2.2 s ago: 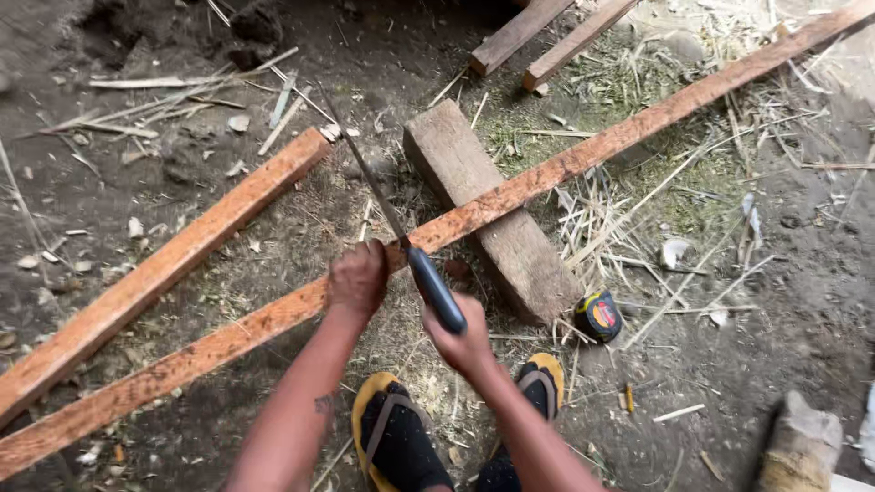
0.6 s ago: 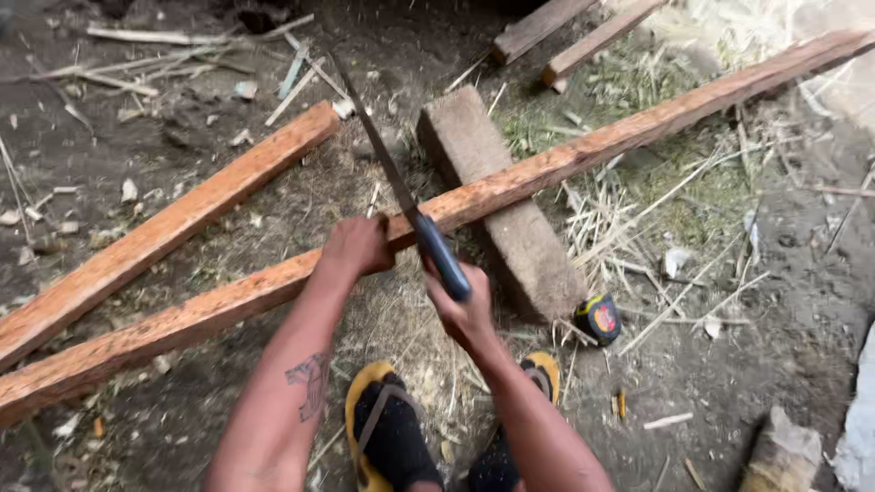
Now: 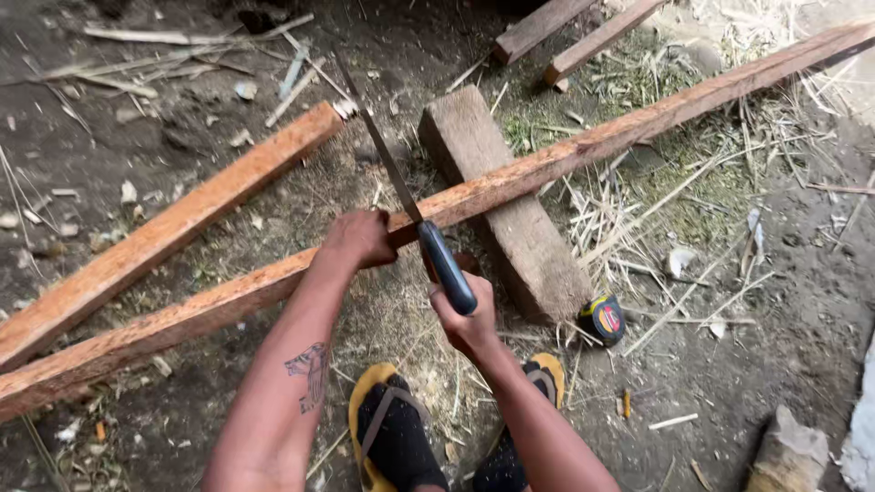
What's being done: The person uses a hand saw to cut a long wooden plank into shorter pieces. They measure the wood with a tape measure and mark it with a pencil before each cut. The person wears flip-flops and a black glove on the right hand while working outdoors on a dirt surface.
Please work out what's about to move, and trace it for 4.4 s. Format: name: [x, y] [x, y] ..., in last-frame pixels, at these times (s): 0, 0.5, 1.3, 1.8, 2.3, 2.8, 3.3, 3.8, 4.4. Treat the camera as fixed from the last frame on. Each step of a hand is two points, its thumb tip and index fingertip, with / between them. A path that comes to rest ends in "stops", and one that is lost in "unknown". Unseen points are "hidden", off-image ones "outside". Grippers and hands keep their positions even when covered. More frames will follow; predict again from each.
hand saw: [410, 208] [443, 249] [473, 300] [496, 357] [464, 293] [612, 307] [676, 267] stops
long wooden plank: [561, 159] [574, 157] [564, 148] [576, 148] [600, 142] [674, 117] [629, 201] [556, 308] [556, 308]
short reddish wooden plank: hidden hidden hidden hidden [186, 286] [164, 269] stops
black and yellow tape measure: [603, 321] [603, 321] [603, 321] [603, 321] [603, 321] [603, 321] [603, 321] [551, 313] [457, 370]
left hand: [378, 249]/[376, 237] [389, 248]/[382, 237] [369, 221]/[377, 226] [373, 231]/[379, 230] [361, 172]/[348, 163] [464, 209]/[452, 176] [381, 314]/[368, 315] [498, 297]/[492, 282] [455, 326]/[464, 339]
right hand: [442, 296]/[445, 297] [451, 313]/[457, 315] [508, 367]/[498, 350] [518, 426]/[518, 409] [492, 400]/[494, 391] [589, 318]/[595, 326] [615, 336]/[639, 292] [547, 335]/[573, 305] [613, 384]/[619, 372]

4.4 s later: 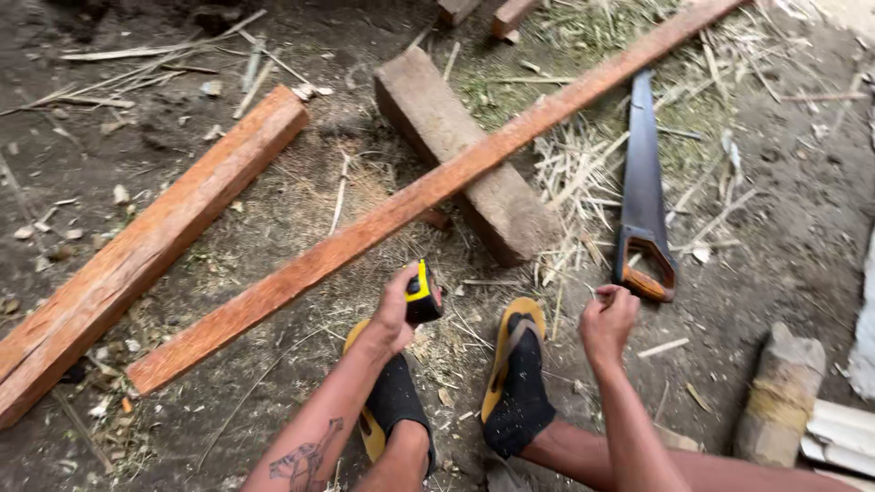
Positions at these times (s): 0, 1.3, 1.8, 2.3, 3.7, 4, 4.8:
long wooden plank: [444, 180] [199, 305] [176, 301] stops
black and yellow tape measure: [422, 295] [313, 302] [250, 354] [285, 286] [458, 169] [459, 175] [335, 265]
left hand: [418, 258]/[431, 271] [121, 393]/[95, 350] [238, 350]/[248, 346] outside [376, 251]/[355, 204] [368, 245]/[365, 221] [162, 424]/[149, 386]
right hand: [589, 300]/[594, 288] [318, 313]/[321, 297] [241, 370]/[251, 333] [298, 296]/[302, 279] [442, 176]/[466, 170] [439, 186]/[473, 173] [325, 262]/[357, 252]

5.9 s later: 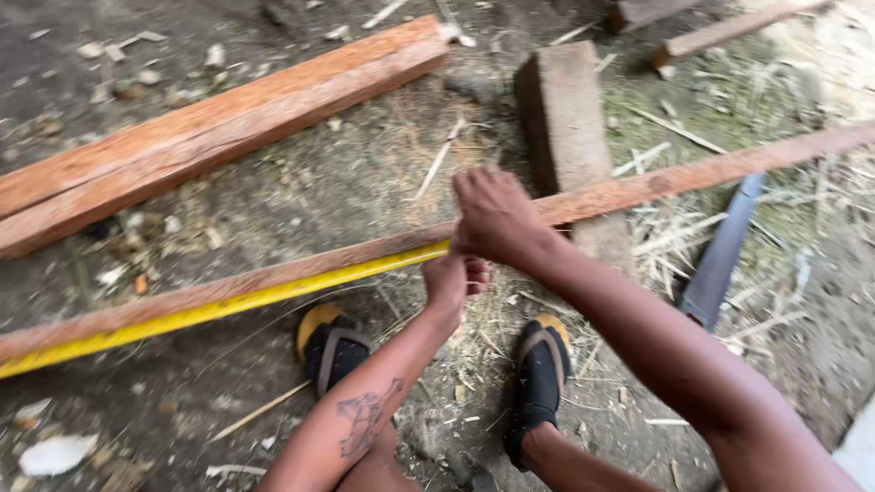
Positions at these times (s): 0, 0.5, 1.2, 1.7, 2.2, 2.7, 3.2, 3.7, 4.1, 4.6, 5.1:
black and yellow tape measure: hidden [528, 234] [524, 237] [525, 235] [525, 236] [524, 233] [527, 231] [532, 232] [505, 245] [498, 300] [481, 310]
short yellow pencil: hidden hidden hidden hidden [425, 242] [407, 238] hidden hidden hidden hidden hidden
left hand: [465, 236]/[477, 259] [482, 259]/[493, 271] [479, 262]/[489, 264] [482, 264]/[489, 266] [483, 264]/[491, 267] [479, 257]/[477, 257] [478, 258]/[475, 256] [483, 259]/[493, 269] [454, 263]/[473, 270] [270, 333]/[302, 313] [295, 299]/[324, 284]
right hand: [458, 227]/[463, 185] [410, 225]/[404, 222] [400, 252]/[400, 251] [398, 245]/[399, 249] [412, 251]/[415, 243] [399, 250]/[401, 254] [401, 247]/[397, 247] [448, 222]/[430, 210] [501, 210]/[504, 215] [502, 259]/[506, 265] [491, 270]/[495, 281]

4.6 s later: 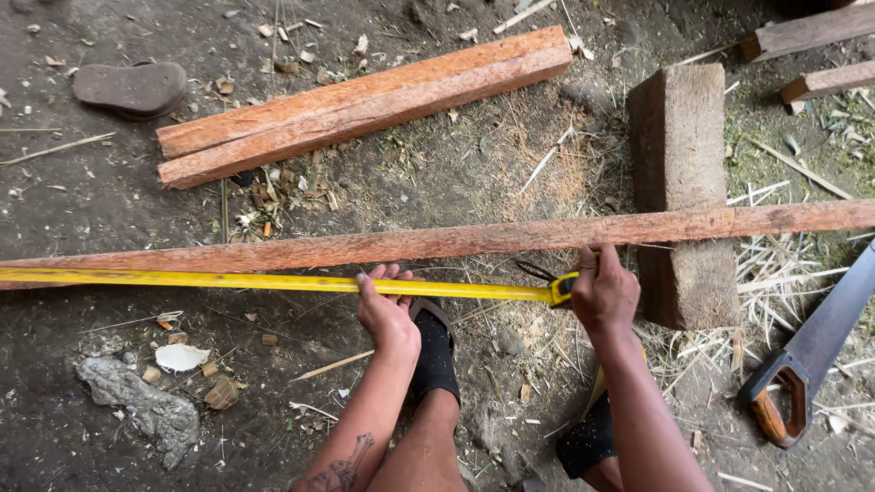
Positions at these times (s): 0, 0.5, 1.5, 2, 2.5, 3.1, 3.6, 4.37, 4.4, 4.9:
short reddish wooden plank: [366, 116] [366, 116] [366, 116] [366, 116] [409, 149] [596, 179] [543, 187] [445, 137] stops
short orange wooden plank: [361, 90] [361, 90] [361, 90] [361, 90] [363, 83] [374, 70] [418, 143] [415, 129] stops
black and yellow tape measure: [569, 290] [551, 296] [550, 329] [579, 329] [609, 329] stops
left hand: [362, 275]/[390, 266] [390, 250]/[414, 243] [467, 259]/[472, 271] [369, 89]/[374, 89] [338, 120]/[331, 91] [370, 42]/[378, 72] [433, 123]/[411, 124] [435, 129]/[422, 142] [439, 132]/[423, 146] [443, 141]/[399, 134]
right hand: [583, 247]/[584, 255] [570, 255]/[571, 268] [571, 284]/[575, 295] [452, 129]/[446, 97] [463, 172]/[475, 159] [605, 205]/[619, 195] [538, 217]/[558, 231] [459, 176]/[467, 175] [460, 176]/[467, 174] [443, 263]/[502, 214]

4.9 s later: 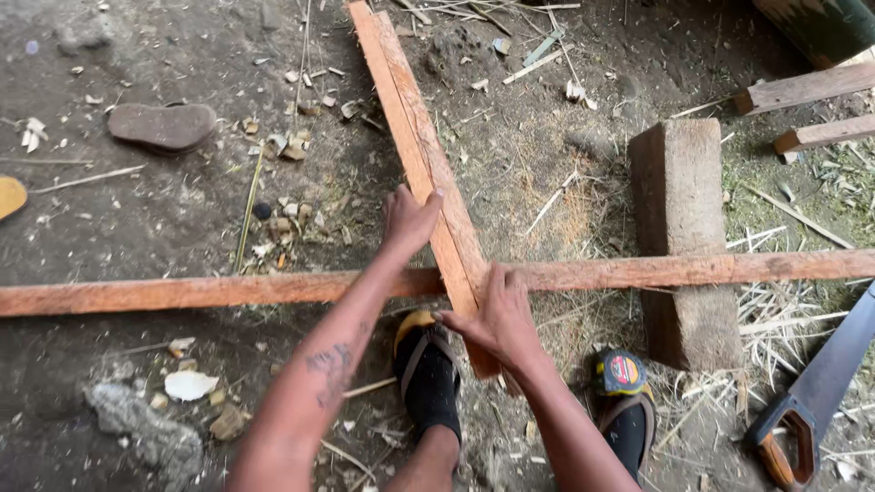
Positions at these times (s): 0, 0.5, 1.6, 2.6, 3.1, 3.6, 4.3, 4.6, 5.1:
short reddish wooden plank: [443, 191] [447, 243] [466, 280] [468, 269] [465, 266] [464, 259] [483, 272] [486, 269] [486, 261]
short orange wooden plank: [416, 178] [424, 225] [441, 256] [443, 244] [441, 243] [440, 238] [459, 247] [464, 245] [463, 238]
left hand: [440, 188]/[399, 182] [455, 279]/[435, 278] [472, 343]/[464, 325] [474, 333]/[456, 311] [471, 335]/[460, 314] [473, 338]/[459, 313] [488, 328]/[474, 315] [491, 326]/[479, 321] [487, 319]/[455, 304]
right hand: [442, 305]/[498, 256] [444, 366]/[485, 336] [454, 386]/[485, 339] [456, 377]/[485, 329] [455, 378]/[484, 330] [470, 372]/[496, 333] [417, 249]/[408, 250] [410, 255]/[420, 261] [419, 235]/[429, 234]

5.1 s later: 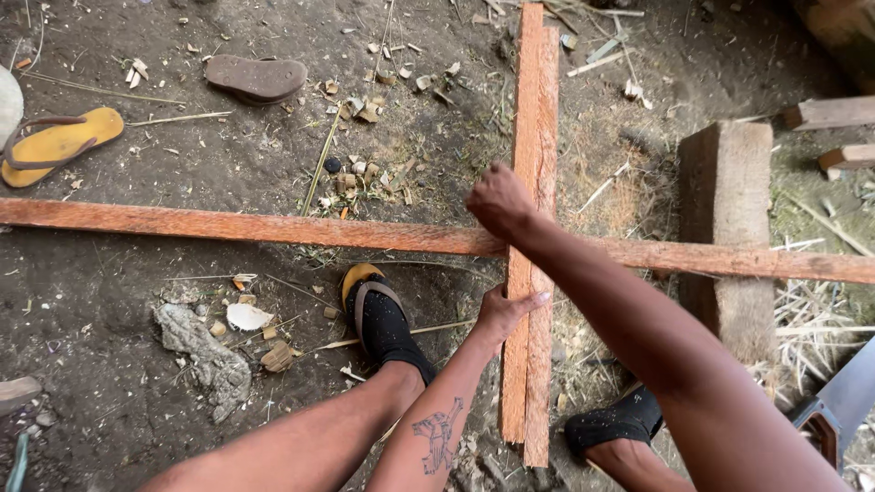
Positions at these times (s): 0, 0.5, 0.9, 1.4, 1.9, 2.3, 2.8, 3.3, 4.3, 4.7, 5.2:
hand saw: [844, 403] [844, 403] [844, 403] [844, 403] [844, 403] [844, 403] [862, 405] [618, 310] [621, 277] [620, 286] [616, 268]
long wooden plank: [437, 239] [437, 239] [437, 239] [437, 239] [437, 239] [437, 239] [584, 245] [562, 258] [613, 293] [618, 279] [618, 279]
short reddish wooden plank: [543, 247] [537, 260] [530, 251] [526, 75] stops
short orange wooden plank: [521, 225] [516, 238] [502, 234] [492, 86] stops
short yellow pencil: hidden hidden hidden [613, 207] [587, 341] [576, 339] stops
left hand: [548, 296]/[509, 285] [544, 302]/[531, 294] [549, 288]/[544, 278] [566, 215]/[546, 199] [593, 346]/[594, 336] outside [617, 324]/[632, 288] [462, 267]/[467, 260] [594, 283]/[561, 286] [597, 273]/[564, 293] [594, 273]/[561, 291]
right hand: [484, 215]/[495, 214] [552, 190]/[556, 209] [572, 320]/[565, 326] [638, 225]/[637, 219] [688, 372]/[672, 375] [740, 437]/[796, 443] [775, 422]/[789, 435] [621, 423]/[624, 419] [631, 375]/[633, 378] [626, 383]/[629, 391] [625, 377]/[629, 379]

